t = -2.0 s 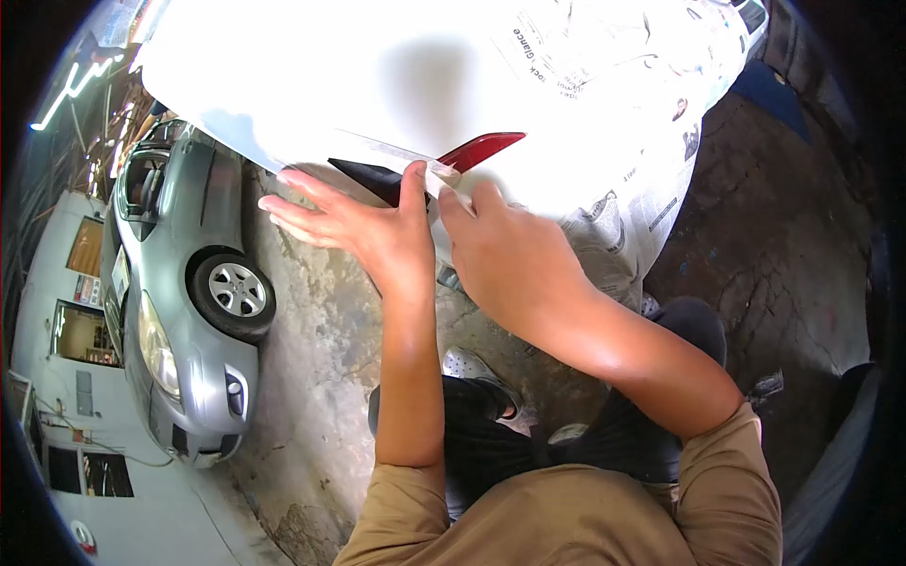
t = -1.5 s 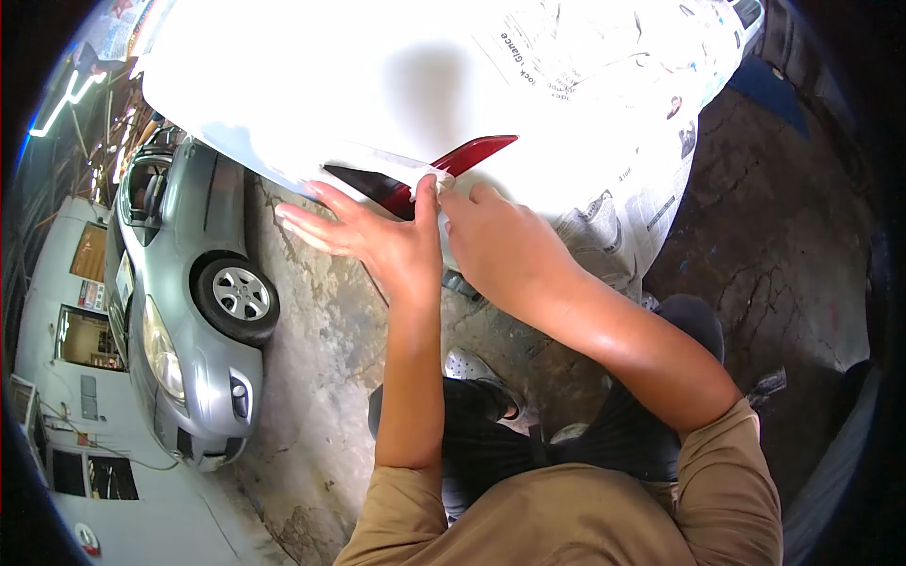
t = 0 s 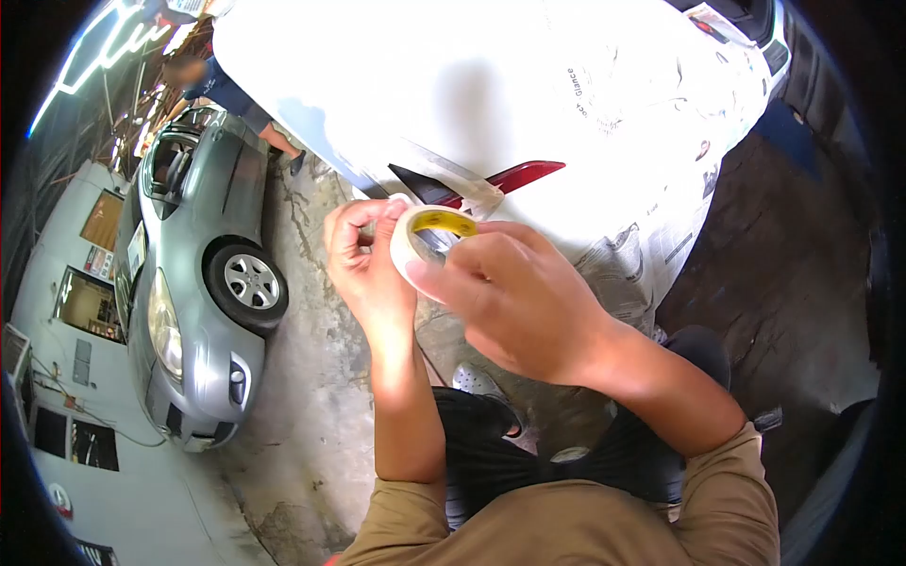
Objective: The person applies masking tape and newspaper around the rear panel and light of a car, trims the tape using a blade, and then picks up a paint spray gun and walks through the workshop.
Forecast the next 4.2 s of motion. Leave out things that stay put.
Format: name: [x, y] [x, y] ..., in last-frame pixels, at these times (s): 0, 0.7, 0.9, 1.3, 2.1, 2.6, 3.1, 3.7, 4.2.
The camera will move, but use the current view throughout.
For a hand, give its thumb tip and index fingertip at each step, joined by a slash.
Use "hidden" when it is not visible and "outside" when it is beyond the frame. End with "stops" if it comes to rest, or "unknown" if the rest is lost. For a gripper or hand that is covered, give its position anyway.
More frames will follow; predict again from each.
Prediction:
roll of masking tape: [436, 249] [483, 207] [482, 204] [480, 203] [486, 219] [485, 215] [498, 233] [496, 238] [507, 235]
left hand: [395, 207]/[390, 209] [384, 169]/[377, 169] [381, 167]/[378, 169] [394, 167]/[288, 175] [440, 184]/[308, 186] [454, 191]/[325, 189] [463, 198]/[338, 190] [481, 209]/[366, 188] [486, 209]/[375, 190]
right hand: [471, 291]/[425, 242] [495, 235]/[464, 191] [491, 232]/[464, 190] [486, 231]/[465, 186] [495, 252]/[489, 218] [489, 243]/[478, 207] [514, 262]/[501, 220] [511, 250]/[509, 221] [520, 260]/[511, 228]

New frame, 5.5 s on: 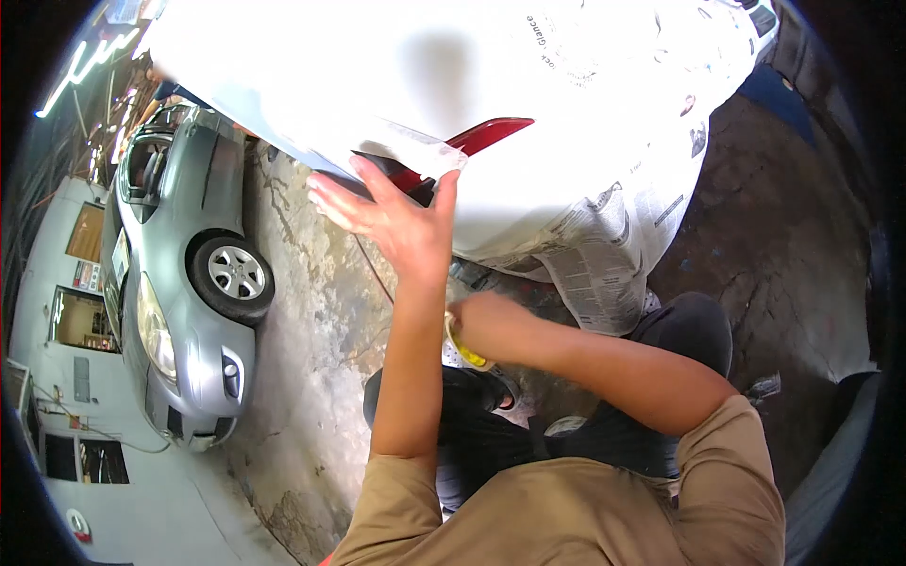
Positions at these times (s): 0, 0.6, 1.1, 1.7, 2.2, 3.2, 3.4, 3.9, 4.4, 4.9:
roll of masking tape: [466, 342] [443, 316] [440, 312] [419, 218] [410, 231] [419, 193] [417, 193] [411, 214] [438, 229] [433, 217]
left hand: [460, 173]/[352, 153] [331, 136]/[202, 179] [305, 125]/[190, 170] [346, 208]/[340, 191] [365, 199]/[359, 200] [337, 146]/[335, 145] [339, 148]/[294, 125] [358, 151]/[234, 164] [358, 149]/[229, 161] [409, 183]/[279, 177]
right hand: [458, 322]/[453, 318] [458, 332]/[435, 303] [455, 333]/[436, 301] [439, 258]/[423, 181] [424, 280]/[396, 195] [429, 227]/[405, 178] [428, 224]/[406, 177] [429, 253]/[395, 187] [445, 256]/[428, 212] [438, 243]/[423, 201]

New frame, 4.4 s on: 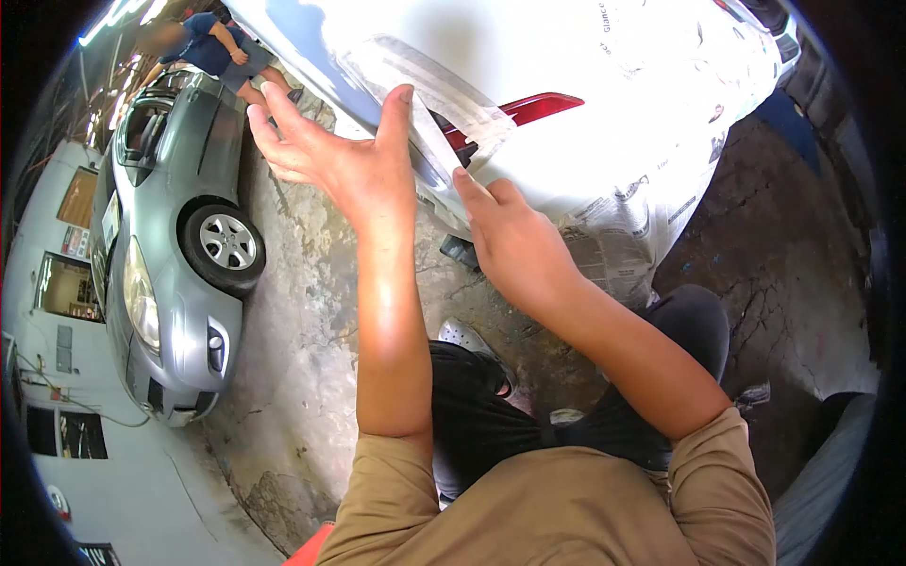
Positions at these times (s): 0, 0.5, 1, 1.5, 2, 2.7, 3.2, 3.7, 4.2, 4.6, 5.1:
roll of masking tape: [478, 195] [472, 184] [485, 207] [485, 210] [477, 199] [482, 225] [477, 224] [465, 319] [469, 326] [469, 316] [469, 303]
left hand: [408, 98]/[266, 87] [453, 144]/[317, 117] [446, 155]/[320, 126] [461, 164]/[334, 133] [464, 175]/[356, 135] [468, 180]/[358, 152] [472, 184]/[366, 155] [470, 182]/[365, 153] [464, 187]/[373, 163] [461, 180]/[357, 162] [448, 164]/[341, 154]
right hand: [484, 224]/[468, 178] [476, 211]/[462, 166] [496, 229]/[480, 180] [492, 233]/[476, 194] [480, 212]/[470, 183] [489, 229]/[482, 215] [485, 216]/[481, 197] [470, 300]/[459, 295] [485, 334]/[470, 326] [482, 326]/[472, 319] [492, 320]/[477, 311]

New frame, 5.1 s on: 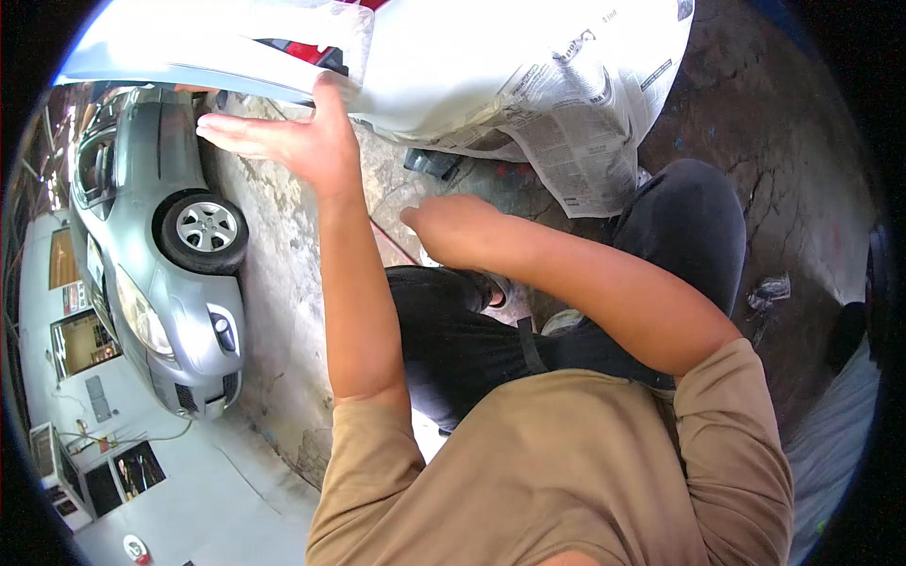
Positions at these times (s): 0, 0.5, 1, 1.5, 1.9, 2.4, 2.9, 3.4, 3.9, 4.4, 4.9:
roll of masking tape: [402, 220] [392, 203] [351, 140] [339, 49] [323, 92] [316, 49] [317, 48] [320, 44] [355, 72] [372, 66] [387, 97]
left hand: [324, 81]/[201, 125] [280, 56]/[153, 134] [217, 37]/[89, 140] [291, 68]/[252, 58] [254, 81]/[245, 85] [230, 60]/[222, 61] [243, 52]/[192, 60] [290, 41]/[139, 118] [309, 46]/[148, 110] [314, 49]/[160, 97] [334, 44]/[171, 88]
right hand: [435, 233]/[420, 226] [413, 219]/[397, 196] [379, 158]/[352, 110] [363, 79]/[345, 2] [357, 150]/[292, 91] [337, 75]/[304, 36] [332, 75]/[308, 38] [339, 78]/[307, 40] [369, 114]/[343, 57] [388, 100]/[364, 51] [405, 134]/[378, 78]

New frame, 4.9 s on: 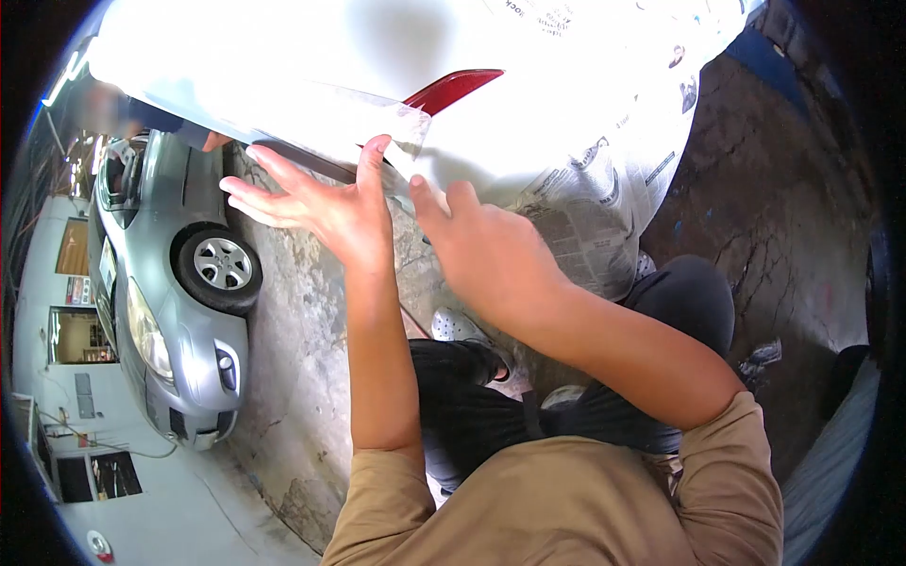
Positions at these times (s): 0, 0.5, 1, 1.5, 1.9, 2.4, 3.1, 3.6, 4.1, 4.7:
roll of masking tape: [437, 201] [437, 170] [433, 182] [422, 300] [416, 282] [411, 281] [409, 281] [416, 284] [422, 257] [399, 194]
left hand: [393, 139]/[250, 149] [413, 151]/[291, 144] [421, 148]/[307, 136] [416, 150]/[280, 150] [342, 132]/[204, 167] [290, 111]/[149, 174] [265, 120]/[147, 188] [353, 126]/[230, 154] [294, 175]/[217, 190] [366, 178]/[347, 170]
right hand: [449, 236]/[431, 182] [449, 204]/[432, 157] [446, 194]/[440, 176] [440, 307]/[431, 305] [440, 295]/[419, 283] [436, 297]/[414, 281] [433, 299]/[412, 279] [435, 294]/[428, 284] [439, 273]/[435, 247] [410, 220]/[408, 173]

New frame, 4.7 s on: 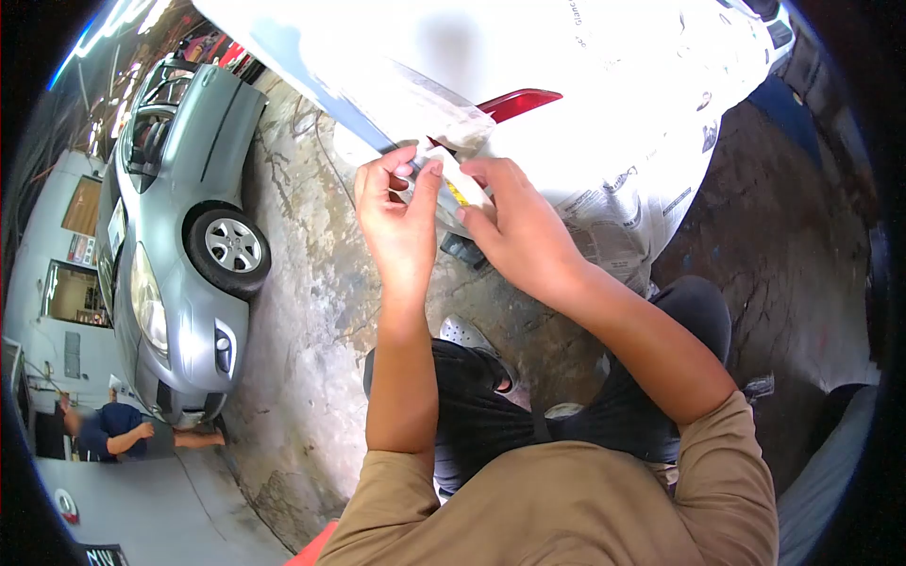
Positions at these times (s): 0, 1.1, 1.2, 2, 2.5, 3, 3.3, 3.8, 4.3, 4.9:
roll of masking tape: [462, 187] [462, 166] [462, 166] [469, 168] [480, 208] [471, 188] [473, 190] [478, 193] [466, 202] [453, 247]
left hand: [431, 168]/[415, 157] [426, 143]/[413, 135] [417, 135]/[380, 129] [442, 148]/[328, 134] [439, 153]/[333, 132] [444, 155]/[321, 141] [439, 154]/[357, 144] [449, 164]/[362, 152] [450, 165]/[363, 154] [452, 166]/[360, 147]
right hand: [471, 211]/[473, 169] [464, 200]/[462, 159] [463, 199]/[461, 158] [464, 209]/[461, 166] [479, 247]/[474, 201] [468, 215]/[465, 188] [472, 203]/[469, 189] [480, 213]/[476, 205] [479, 206]/[472, 196] [460, 217]/[455, 196]

